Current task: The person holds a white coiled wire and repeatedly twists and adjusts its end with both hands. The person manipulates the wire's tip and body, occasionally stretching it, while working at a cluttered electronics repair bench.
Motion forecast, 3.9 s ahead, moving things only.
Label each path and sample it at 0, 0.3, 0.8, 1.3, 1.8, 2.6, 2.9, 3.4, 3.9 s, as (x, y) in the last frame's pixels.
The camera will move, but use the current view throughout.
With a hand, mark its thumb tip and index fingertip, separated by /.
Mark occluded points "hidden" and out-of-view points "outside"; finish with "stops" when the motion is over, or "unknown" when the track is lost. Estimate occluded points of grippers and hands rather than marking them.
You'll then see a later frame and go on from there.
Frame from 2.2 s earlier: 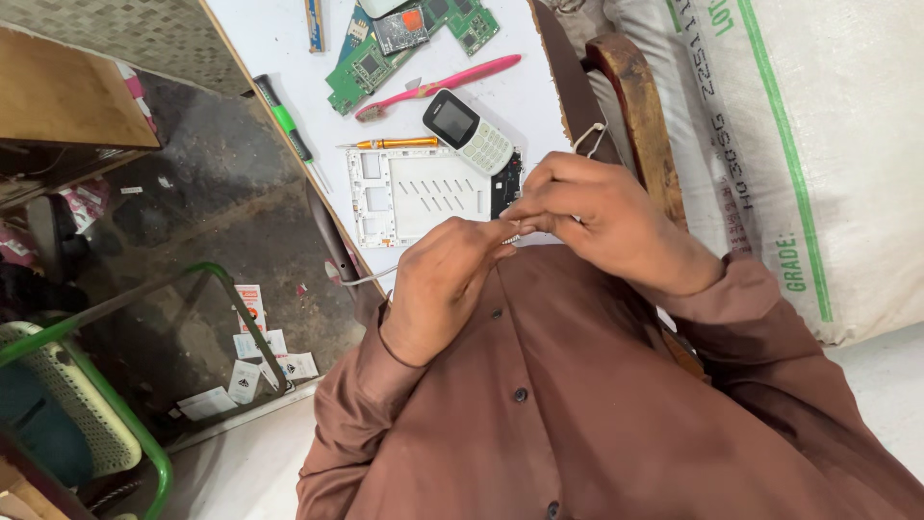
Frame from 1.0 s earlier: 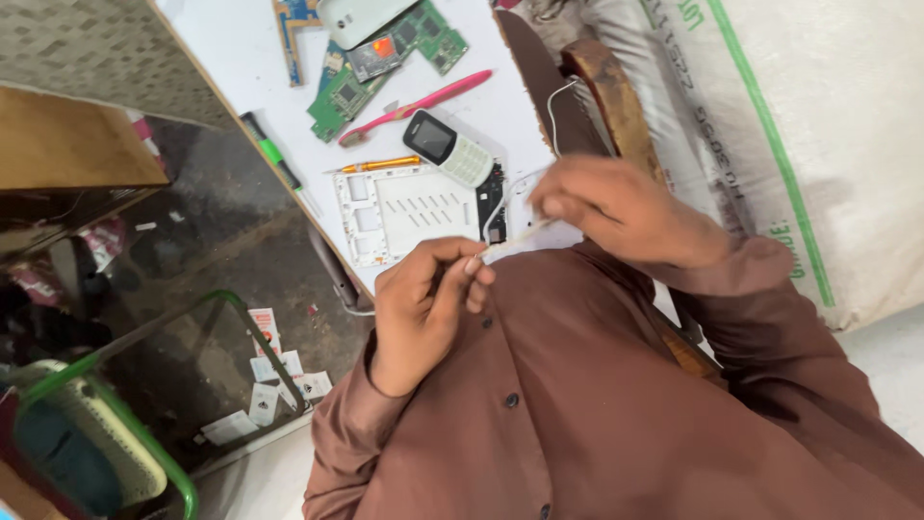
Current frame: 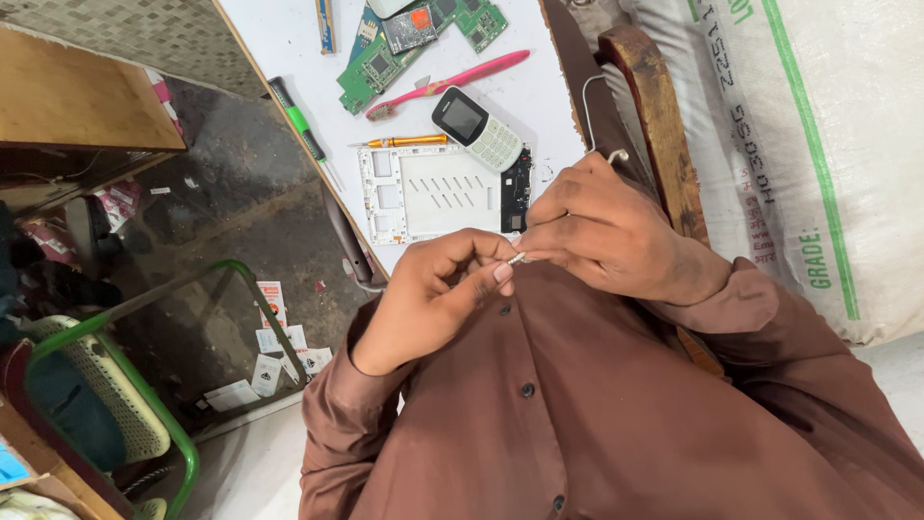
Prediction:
white coiled wire: (517, 259) (516, 250) (517, 238) (518, 235) (526, 241) (576, 239) (579, 225) (559, 209) (566, 219)
left hand: (503, 269)/(515, 258) (503, 263)/(516, 262) (508, 251)/(506, 247) (510, 247)/(505, 236) (520, 252)/(517, 235) (518, 276)/(534, 261) (545, 286)/(547, 268) (536, 250)/(532, 231) (549, 245)/(548, 237)
right hand: (521, 261)/(525, 248) (530, 253)/(533, 241) (528, 243)/(524, 237) (529, 237)/(532, 226) (539, 230)/(530, 226) (616, 149)/(610, 131) (631, 117)/(634, 84) (610, 168)/(604, 139) (578, 169)/(567, 143)

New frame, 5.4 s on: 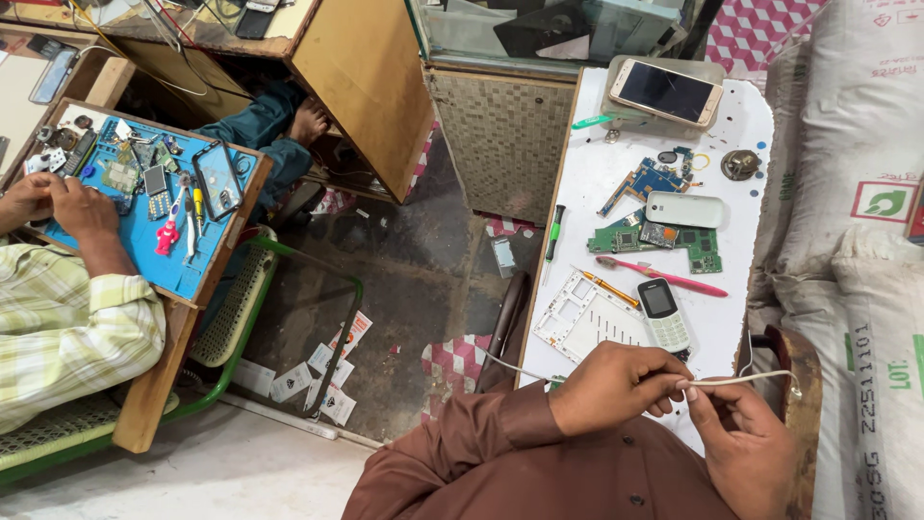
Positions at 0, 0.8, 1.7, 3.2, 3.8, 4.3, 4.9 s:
white coiled wire: (693, 383) (676, 390) (671, 381) (680, 388) (684, 387) (665, 398) (634, 430)
left hand: (681, 381)/(689, 380) (661, 393)/(669, 383) (657, 380)/(659, 378) (667, 396)/(696, 366) (642, 377)/(678, 370) (648, 390)/(659, 381) (644, 422)/(658, 408)
right hand: (693, 393)/(693, 384) (684, 394)/(694, 386) (717, 399)/(710, 383) (688, 393)/(698, 383) (697, 410)/(691, 388) (728, 414)/(722, 398) (842, 429)/(854, 427)

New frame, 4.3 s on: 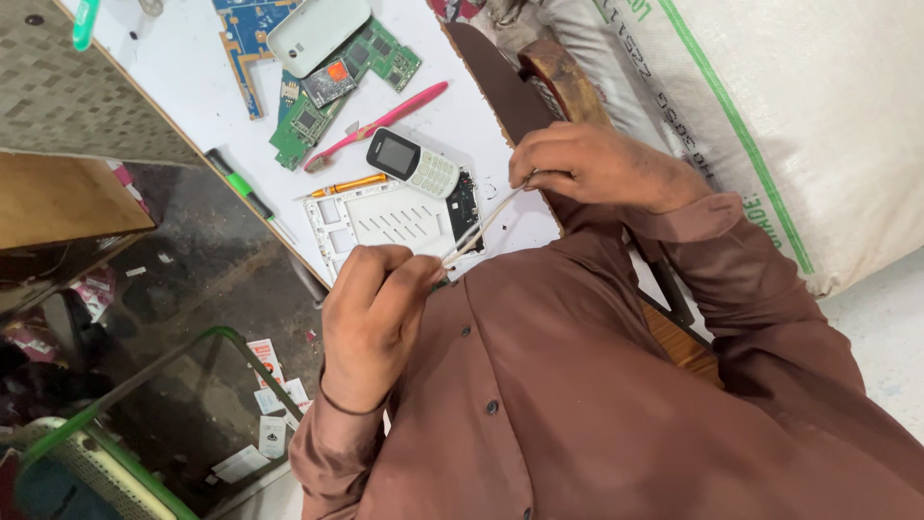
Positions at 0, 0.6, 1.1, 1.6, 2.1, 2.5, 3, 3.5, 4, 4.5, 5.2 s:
white coiled wire: (462, 248) (464, 302) (465, 250) (461, 268) (469, 275) (465, 224) (427, 198) (433, 159) (412, 202) (448, 218) (515, 232)
left hand: (433, 274)/(428, 264) (452, 314)/(447, 298) (450, 258)/(453, 254) (455, 281)/(455, 266) (463, 275)/(480, 279) (400, 277)/(404, 266) (264, 323)/(259, 313) (183, 304)/(178, 304) (99, 264)/(86, 267) (202, 277)/(211, 282) (523, 245)/(501, 215)
right hand: (529, 191)/(513, 182) (620, 102)/(627, 92) (504, 253)/(493, 218) (478, 267)/(474, 255) (470, 306)/(462, 267) (535, 175)/(544, 163) (607, 73)/(608, 65) (636, 29)/(637, 29) (641, 150)/(638, 139) (639, 167)/(632, 155) (539, 224)/(542, 213)

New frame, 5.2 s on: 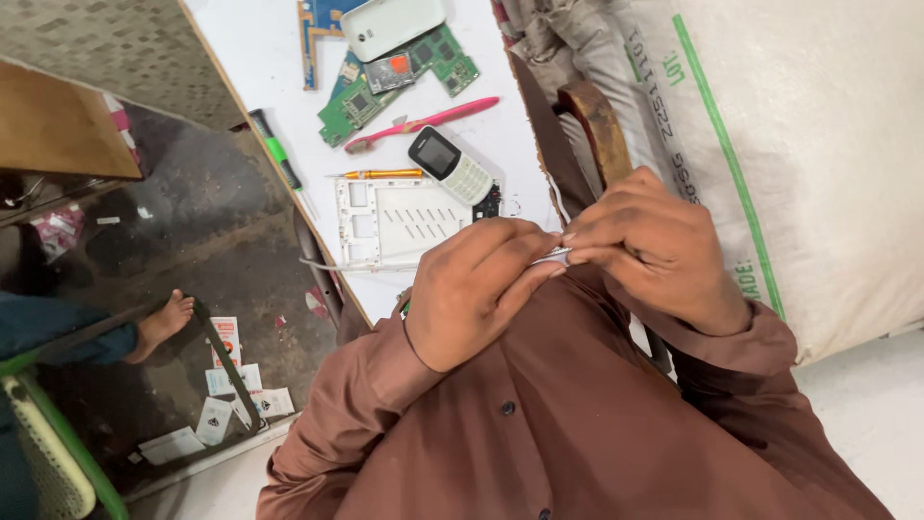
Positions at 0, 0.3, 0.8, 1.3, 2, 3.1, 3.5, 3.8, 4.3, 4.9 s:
white coiled wire: (554, 254) (562, 252) (552, 241) (524, 230) (559, 263) (535, 262) (536, 252) (524, 238) (530, 254) (538, 257)
left hand: (564, 267)/(552, 235) (559, 265)/(550, 248) (510, 255)/(507, 241) (406, 278)/(403, 267) (550, 278)/(551, 251) (540, 275)/(527, 245) (526, 266)/(531, 239) (519, 249)/(515, 231) (522, 262)/(516, 250) (519, 277)/(539, 262)
right hand: (573, 252)/(579, 242) (562, 263)/(569, 249) (594, 225)/(603, 228) (655, 183)/(660, 182) (568, 267)/(564, 222) (556, 262)/(541, 254) (554, 253)/(543, 244) (533, 241)/(543, 230) (540, 250)/(539, 241) (544, 244)/(529, 236)

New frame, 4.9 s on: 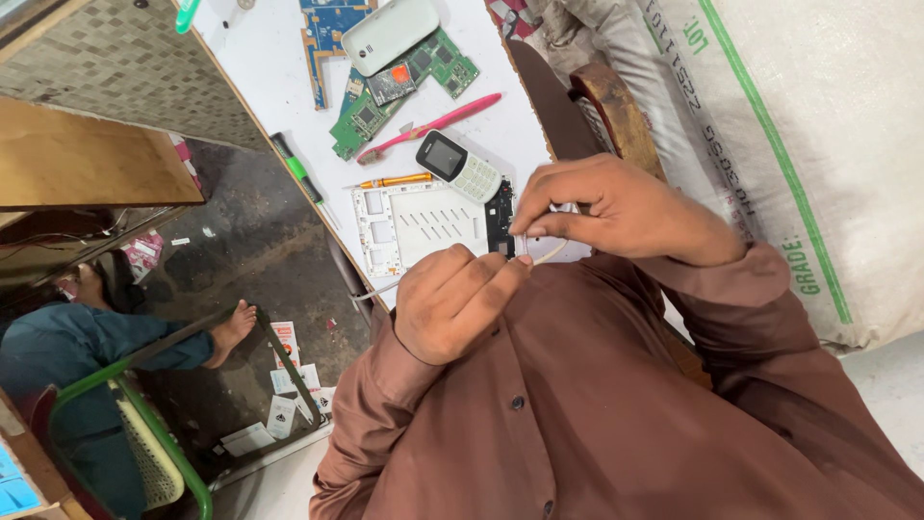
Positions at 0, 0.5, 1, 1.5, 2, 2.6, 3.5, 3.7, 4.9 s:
white coiled wire: (525, 248) (501, 243) (513, 243) (510, 233) (522, 247) (472, 229) (499, 234) (511, 239) (503, 230)
left hand: (507, 270)/(519, 255) (499, 253)/(500, 235) (500, 255)/(498, 236) (506, 253)/(501, 239) (490, 273)/(510, 248) (426, 251)/(427, 243) (490, 247)/(483, 227) (501, 252)/(493, 240) (491, 239)/(495, 224)
right hand: (534, 235)/(520, 228) (526, 258)/(512, 225) (518, 251)/(517, 237) (518, 238)/(517, 222) (528, 242)/(512, 232) (661, 151)/(665, 146) (510, 254)/(506, 238) (522, 239)/(527, 228) (508, 250)/(497, 224)

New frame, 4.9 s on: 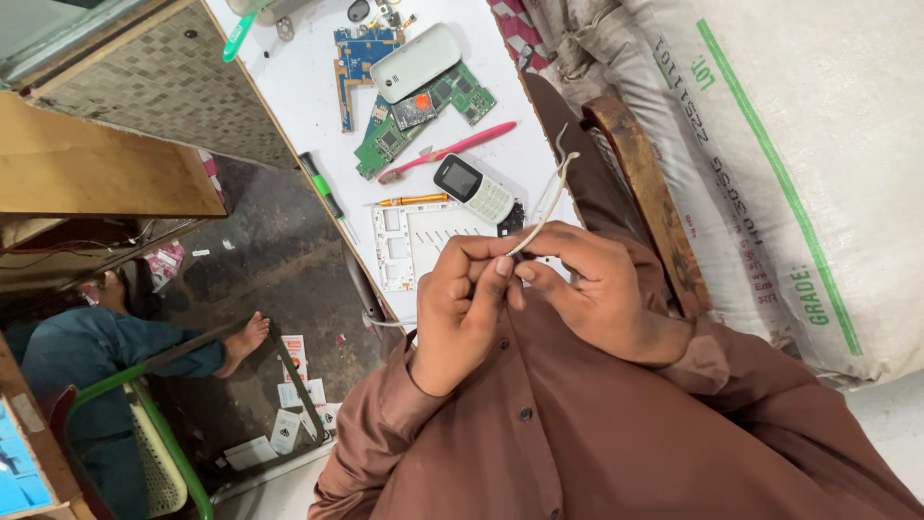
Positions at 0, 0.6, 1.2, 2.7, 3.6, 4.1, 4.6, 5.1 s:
white coiled wire: (515, 250) (514, 258) (530, 271) (522, 265) (513, 265) (517, 278) (521, 274) (521, 268)
left hand: (504, 258)/(508, 245) (505, 272)/(502, 256) (509, 284)/(517, 275) (510, 280)/(506, 272) (511, 277)/(495, 260) (513, 287)/(501, 272) (513, 289)/(512, 277) (514, 281)/(508, 271)
right hand: (520, 268)/(510, 244) (521, 258)/(528, 251) (536, 247)/(518, 247) (528, 262)/(516, 250) (521, 256)/(529, 248) (543, 258)/(531, 259) (537, 257)/(536, 257) (535, 256)/(534, 252)

